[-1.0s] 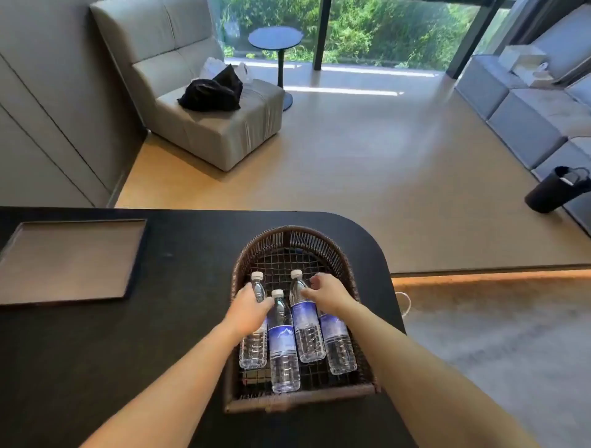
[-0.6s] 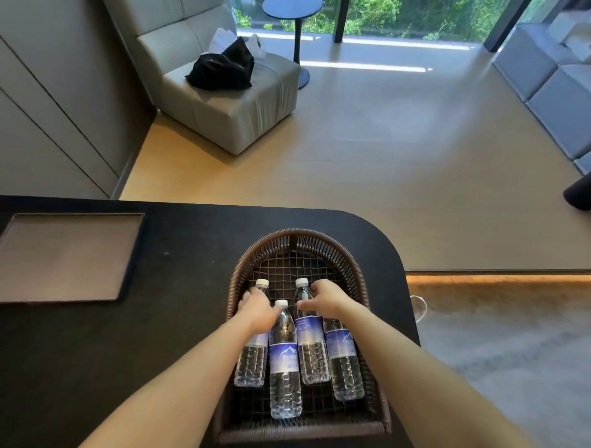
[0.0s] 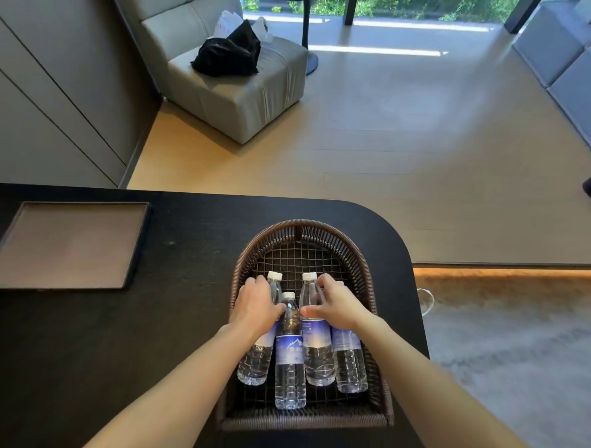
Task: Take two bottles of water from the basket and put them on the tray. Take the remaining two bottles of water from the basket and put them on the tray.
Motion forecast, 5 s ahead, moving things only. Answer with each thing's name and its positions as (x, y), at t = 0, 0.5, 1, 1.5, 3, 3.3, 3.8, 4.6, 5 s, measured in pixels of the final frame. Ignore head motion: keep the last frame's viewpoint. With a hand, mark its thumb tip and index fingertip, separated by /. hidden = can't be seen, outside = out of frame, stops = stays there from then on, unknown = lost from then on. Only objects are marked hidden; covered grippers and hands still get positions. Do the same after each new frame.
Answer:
clear water bottle with blue label: (262, 331) (254, 357) (149, 384) outside outside outside (2, 200) stops
clear water bottle with blue label: (316, 331) (322, 355) (252, 373) outside (27, 197) (30, 194) stops
left hand: (284, 304)/(267, 288) (272, 354)/(259, 314) (152, 401)/(141, 348) outside outside outside outside outside outside/(43, 447)
right hand: (300, 314)/(315, 293) (314, 363)/(318, 323) (225, 413)/(243, 343) outside (0, 205)/(12, 177) (4, 203)/(14, 173) (2, 210)/(27, 173) (28, 393)/(68, 365) outside

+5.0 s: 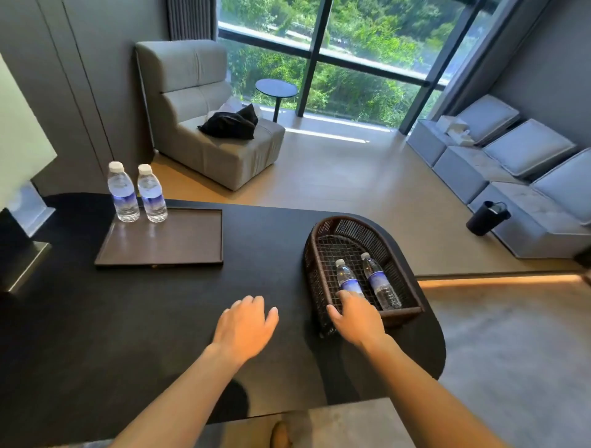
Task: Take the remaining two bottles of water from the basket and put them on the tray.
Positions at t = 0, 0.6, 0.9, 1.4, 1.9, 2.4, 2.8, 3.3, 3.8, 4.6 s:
clear water bottle with blue label: (350, 284) (350, 284) (350, 284) (353, 292) (355, 285) (364, 272) (339, 263) (184, 296) (113, 264) (109, 218)
clear water bottle with blue label: (380, 282) (380, 282) (380, 282) (368, 285) (377, 282) (388, 270) (377, 267) (264, 287) (184, 248) (156, 217)
left hand: (274, 306)/(263, 309) (365, 281)/(352, 284) (367, 277)/(352, 281) (360, 274)/(339, 277) (361, 271)/(351, 273) (375, 269)/(361, 257) (353, 266)/(336, 245) (206, 298)/(182, 273) (131, 270)/(107, 246) (122, 223)/(105, 205)
right hand: (328, 305)/(337, 303) (387, 279)/(390, 280) (378, 277)/(378, 269) (360, 276)/(368, 275) (372, 275)/(375, 268) (383, 271)/(390, 255) (370, 273)/(383, 250) (251, 297)/(269, 267) (171, 260)/(190, 232) (145, 224)/(162, 204)

